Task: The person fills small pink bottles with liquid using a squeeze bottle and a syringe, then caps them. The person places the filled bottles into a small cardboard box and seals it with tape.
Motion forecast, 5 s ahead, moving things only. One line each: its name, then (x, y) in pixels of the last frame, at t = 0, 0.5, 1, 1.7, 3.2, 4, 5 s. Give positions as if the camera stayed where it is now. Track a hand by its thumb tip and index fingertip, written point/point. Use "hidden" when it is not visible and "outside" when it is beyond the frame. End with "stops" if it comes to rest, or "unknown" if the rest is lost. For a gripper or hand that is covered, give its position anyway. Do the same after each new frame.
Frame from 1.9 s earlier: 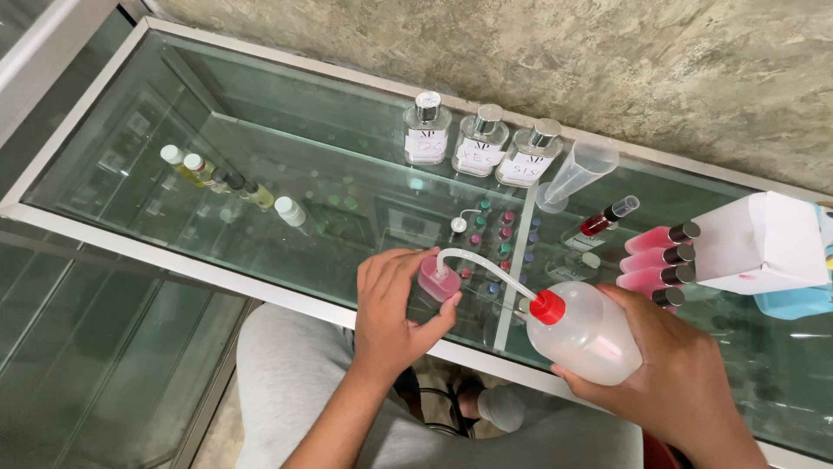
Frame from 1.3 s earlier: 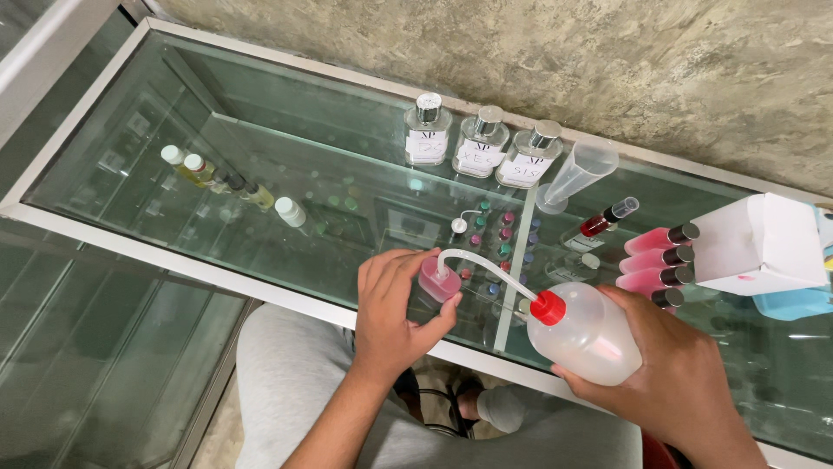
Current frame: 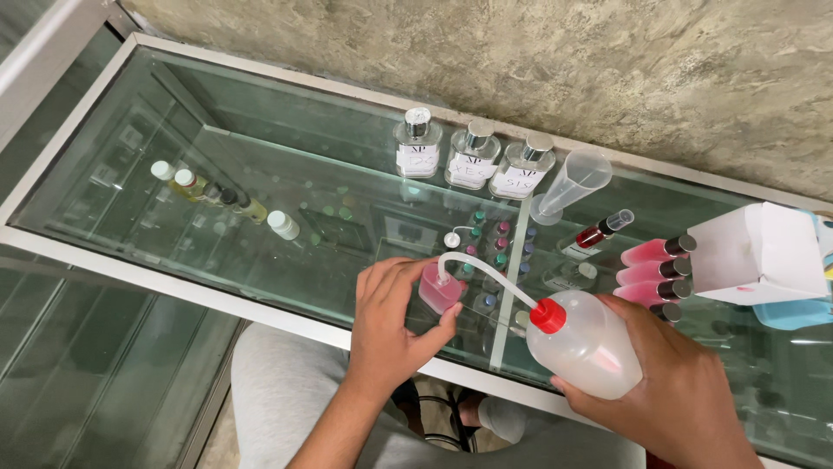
translucent squeeze bottle with red cap: (583, 345) (605, 348) (616, 353) (676, 361) (715, 143) (689, 171) (690, 161)
clear plastic syringe with needle: hidden hidden hidden hidden (703, 370) (703, 370) (679, 372)
small uncapped pink bottle: (441, 288) (472, 261) (472, 261) (468, 260) (464, 257) (469, 258) (429, 284)
left hand: (455, 307)/(440, 267) (487, 278)/(476, 237) (486, 275)/(472, 238) (484, 278)/(471, 243) (482, 275)/(468, 236) (484, 275)/(470, 237) (443, 301)/(433, 264)
right hand: (562, 384)/(599, 307) (576, 393)/(626, 298) (593, 377)/(641, 307) (622, 395)/(698, 309) (680, 143)/(749, 81) (656, 175)/(717, 117) (666, 371)/(665, 359)

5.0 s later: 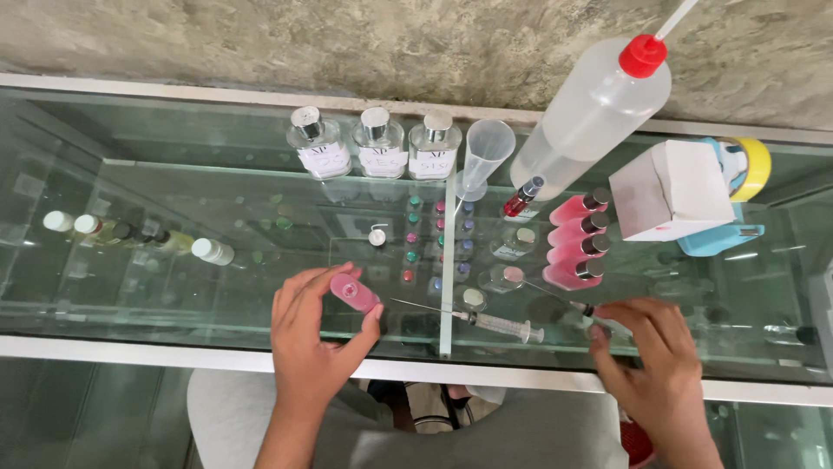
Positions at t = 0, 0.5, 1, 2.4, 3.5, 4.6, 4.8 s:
clear plastic syringe with needle: (614, 324) (625, 343) (528, 200) (417, 217) (428, 214) (431, 224) (431, 224)
small uncapped pink bottle: (354, 293) (357, 294) (362, 297) (367, 299) stops
right hand: (603, 326)/(600, 315) (614, 350)/(622, 328) (549, 181)/(531, 151) (439, 182)/(433, 199) (476, 164)/(441, 178) (488, 163)/(469, 173) (497, 159)/(474, 162)

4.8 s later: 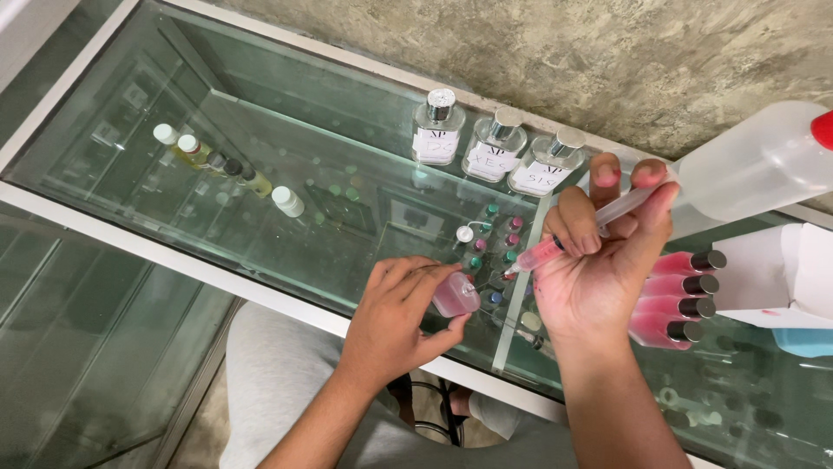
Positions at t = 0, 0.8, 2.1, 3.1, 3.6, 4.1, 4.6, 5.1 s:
clear plastic syringe with needle: (568, 238) (582, 252) (596, 264) (587, 253) (588, 254) (590, 249) (566, 238) (569, 231)
right hand: (670, 192)/(642, 189) (727, 229)/(661, 202) (725, 236)/(684, 222) (678, 225)/(676, 211) (664, 229)/(683, 207) (640, 226)/(682, 205) (637, 239)/(629, 202) (619, 205)/(601, 205)

